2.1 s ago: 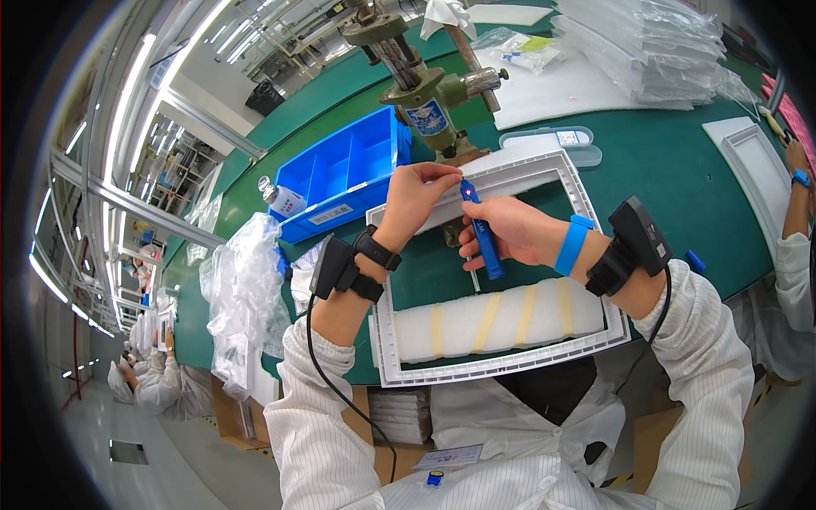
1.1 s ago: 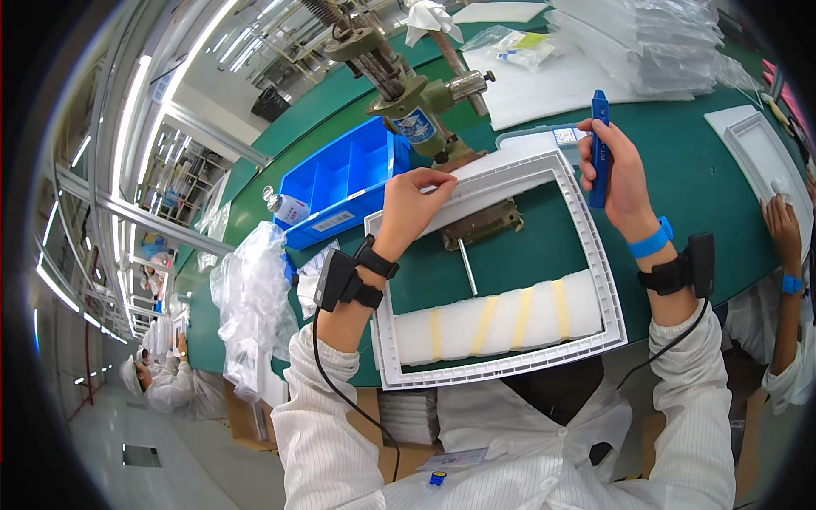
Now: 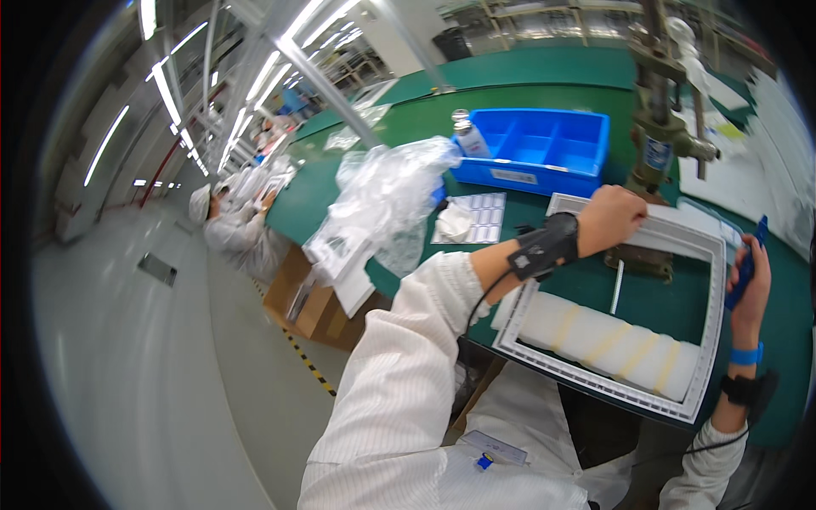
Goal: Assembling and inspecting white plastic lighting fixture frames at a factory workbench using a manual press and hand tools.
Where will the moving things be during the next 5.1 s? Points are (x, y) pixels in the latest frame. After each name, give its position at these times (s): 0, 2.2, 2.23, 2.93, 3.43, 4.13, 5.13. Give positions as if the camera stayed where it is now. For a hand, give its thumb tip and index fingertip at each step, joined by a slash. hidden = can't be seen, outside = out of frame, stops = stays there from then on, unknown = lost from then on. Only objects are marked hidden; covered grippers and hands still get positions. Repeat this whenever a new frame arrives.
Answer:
blue pen-shaped tester: (747, 264) (730, 244) (731, 243) (727, 241) (744, 243) (761, 252) (592, 461)
thin silver magnet stick: (617, 287) (617, 287) (617, 287) (617, 287) (607, 279) hidden (566, 443)
left hand: (640, 221)/(642, 216) (577, 359)/(619, 322) (576, 364)/(620, 325) (596, 356)/(624, 327) (617, 276)/(610, 278) (608, 308)/(591, 320) (557, 446)/(571, 445)
right hand: (755, 242)/(745, 238) (717, 247)/(721, 236) (717, 247)/(721, 237) (715, 245)/(721, 236) (732, 242)/(736, 235) (753, 251)/(754, 247) (593, 473)/(598, 458)

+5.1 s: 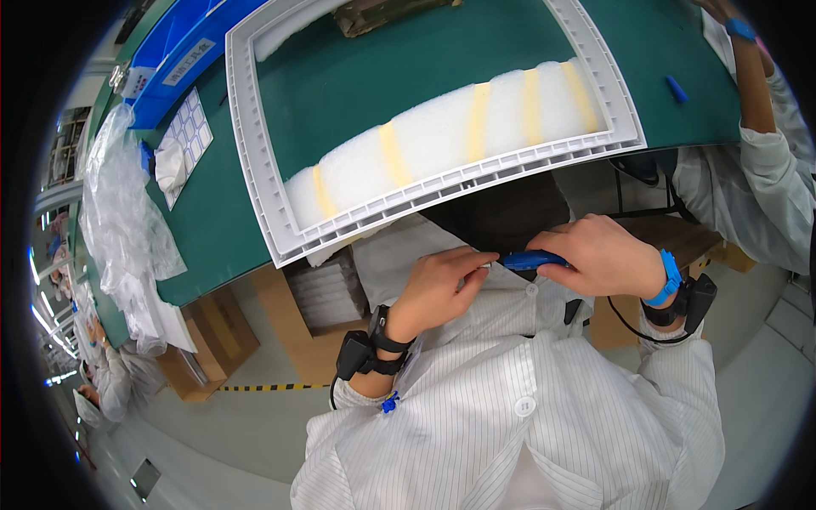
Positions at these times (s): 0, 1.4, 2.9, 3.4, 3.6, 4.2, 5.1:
blue pen-shaped tester: (535, 260) (482, 236) (480, 245) (479, 253) (466, 257) (472, 267) (471, 254)
thin silver magnet stick: (488, 265) (456, 246) (466, 271) hidden hidden hidden hidden
left hand: (481, 271)/(495, 257) (443, 244)/(453, 238) (466, 261)/(466, 261) (442, 252)/(449, 243) (431, 255)/(437, 244) (432, 279)/(436, 267) (544, 6)/(560, 4)
right hand: (551, 273)/(540, 252) (469, 253)/(466, 251) (475, 269)/(475, 262) (474, 266)/(478, 271) (462, 272)/(467, 274) (468, 285)/(469, 280) (470, 270)/(462, 275)

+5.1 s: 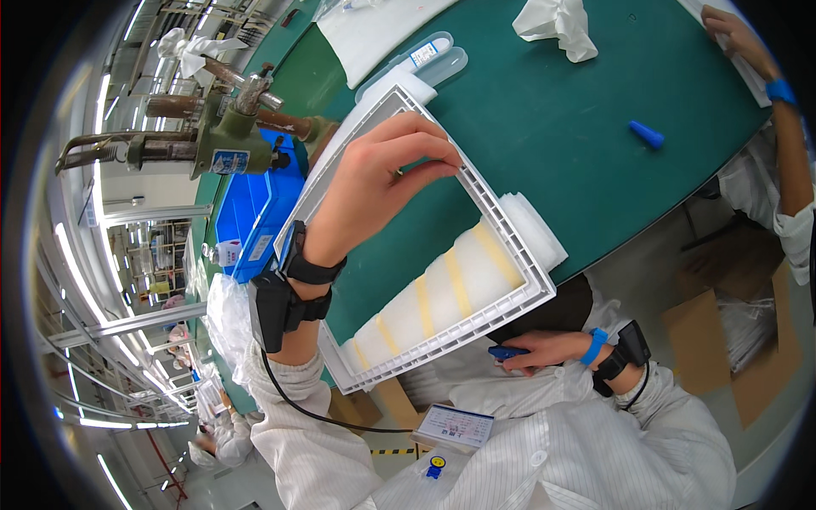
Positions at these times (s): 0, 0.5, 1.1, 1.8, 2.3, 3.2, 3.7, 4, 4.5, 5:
blue pen-shaped tester: (510, 353) (508, 352) (506, 352) (509, 350) (512, 351) (520, 357) (534, 354) (519, 344) (518, 352) (517, 357)
left hand: (442, 168)/(451, 159) (447, 170)/(458, 161) (439, 177)/(442, 150) (462, 158)/(485, 158) (472, 153)/(485, 161) (498, 355)/(495, 345) (497, 367)/(503, 358) (494, 356)/(498, 348) (492, 363)/(497, 357) (501, 372)/(500, 368)
right hand: (506, 368)/(507, 369) (502, 366)/(505, 371) (502, 364)/(507, 370) (501, 364)/(503, 369) (504, 364)/(507, 369) (501, 359)/(503, 360) (529, 371)/(536, 354) (513, 366)/(505, 335) (509, 368)/(514, 355) (513, 370)/(518, 357)

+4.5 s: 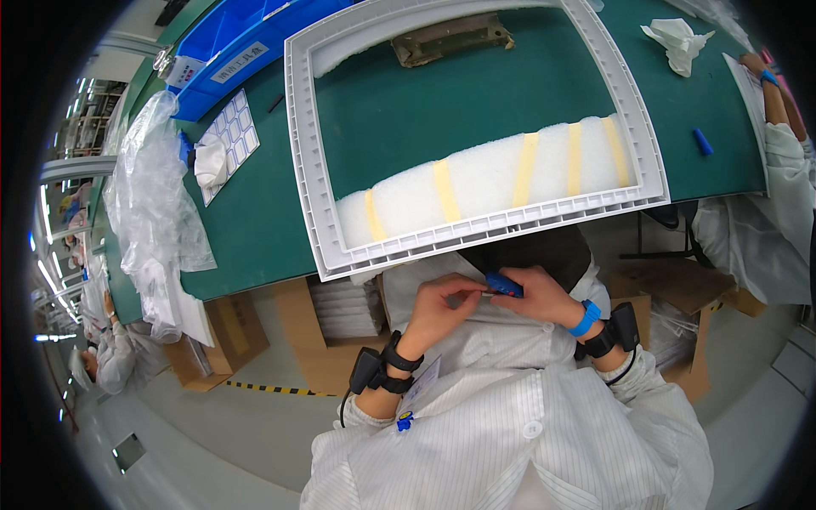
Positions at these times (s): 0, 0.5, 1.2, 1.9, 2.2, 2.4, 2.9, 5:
left hand: (473, 293)/(481, 286) (477, 306)/(476, 301) (480, 339)/(494, 314) (488, 241)/(493, 228) (485, 255)/(500, 230) (481, 258)/(492, 234) (478, 239)/(495, 230) (478, 294)/(481, 281)

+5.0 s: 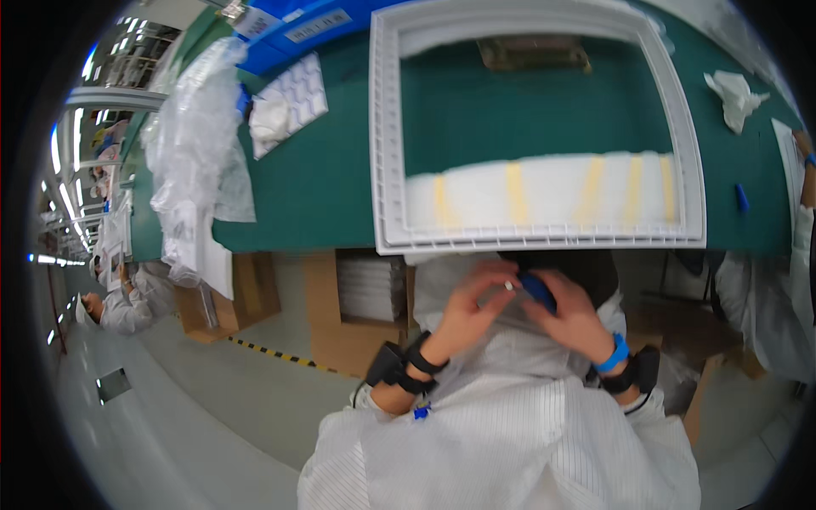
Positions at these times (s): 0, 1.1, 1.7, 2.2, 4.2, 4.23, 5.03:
white plastic fixture frame: (533, 127) (533, 127) (533, 127) (533, 127) (529, 123) (532, 123) (563, 108)
blue pen-shaped tester: (538, 292) (541, 298) (531, 315) (532, 309) (540, 313) (544, 317) (491, 87)
thin silver magnet stick: (511, 286) (514, 303) (507, 317) (510, 312) (516, 316) (520, 320) (542, 132)
left hand: (510, 294)/(516, 283) (505, 305)/(515, 296) (499, 320)/(501, 315) (354, 217)/(353, 205) (369, 97)/(383, 112) (371, 95)/(384, 111) (403, 89)/(394, 105)
right hand: (529, 303)/(530, 278) (524, 308)/(528, 294) (520, 319)/(520, 309) (522, 315)/(521, 307) (529, 319)/(528, 310) (531, 322)/(530, 312) (498, 115)/(506, 89)

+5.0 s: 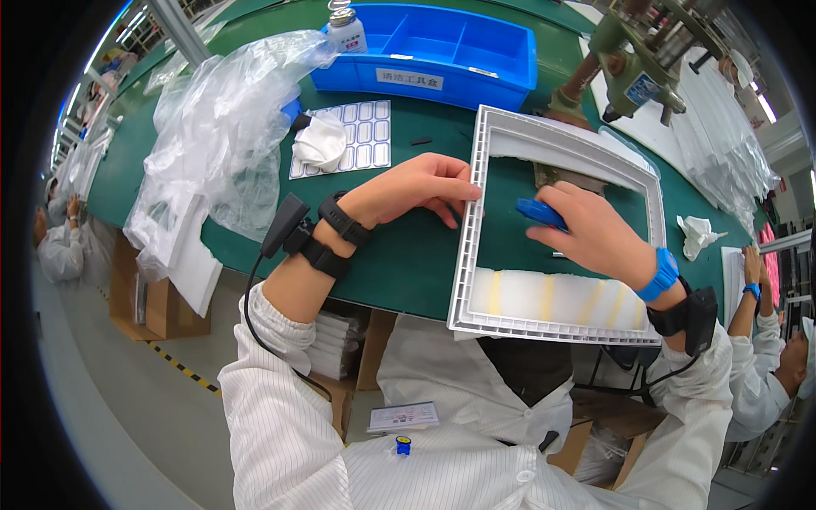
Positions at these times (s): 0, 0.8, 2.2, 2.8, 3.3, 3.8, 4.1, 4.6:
white plastic fixture frame: (564, 232) (560, 231) (545, 236) (544, 237) (544, 236) (535, 233) stops
blue pen-shaped tester: (544, 214) (559, 214) (669, 211) (674, 216) (679, 222) stops
thin silver magnet stick: (560, 255) (573, 274) stops
small black punch rod: (420, 142) (420, 142) (414, 148) (419, 104) (565, 124) (564, 130) (572, 135) (574, 135)
left hand: (478, 189)/(460, 198) (470, 179)/(476, 197) (406, 148)/(408, 139) (426, 118)/(428, 99) (571, 117)/(565, 116) (571, 128)/(565, 121) (579, 136)/(571, 131) (577, 137)/(570, 131)
right hand: (537, 235)/(546, 216) (555, 236)/(557, 210) (663, 216)/(674, 199) (670, 202)/(668, 192) (657, 201)/(654, 190) (653, 199)/(651, 190) (652, 199)/(649, 189) (718, 173)/(710, 160)

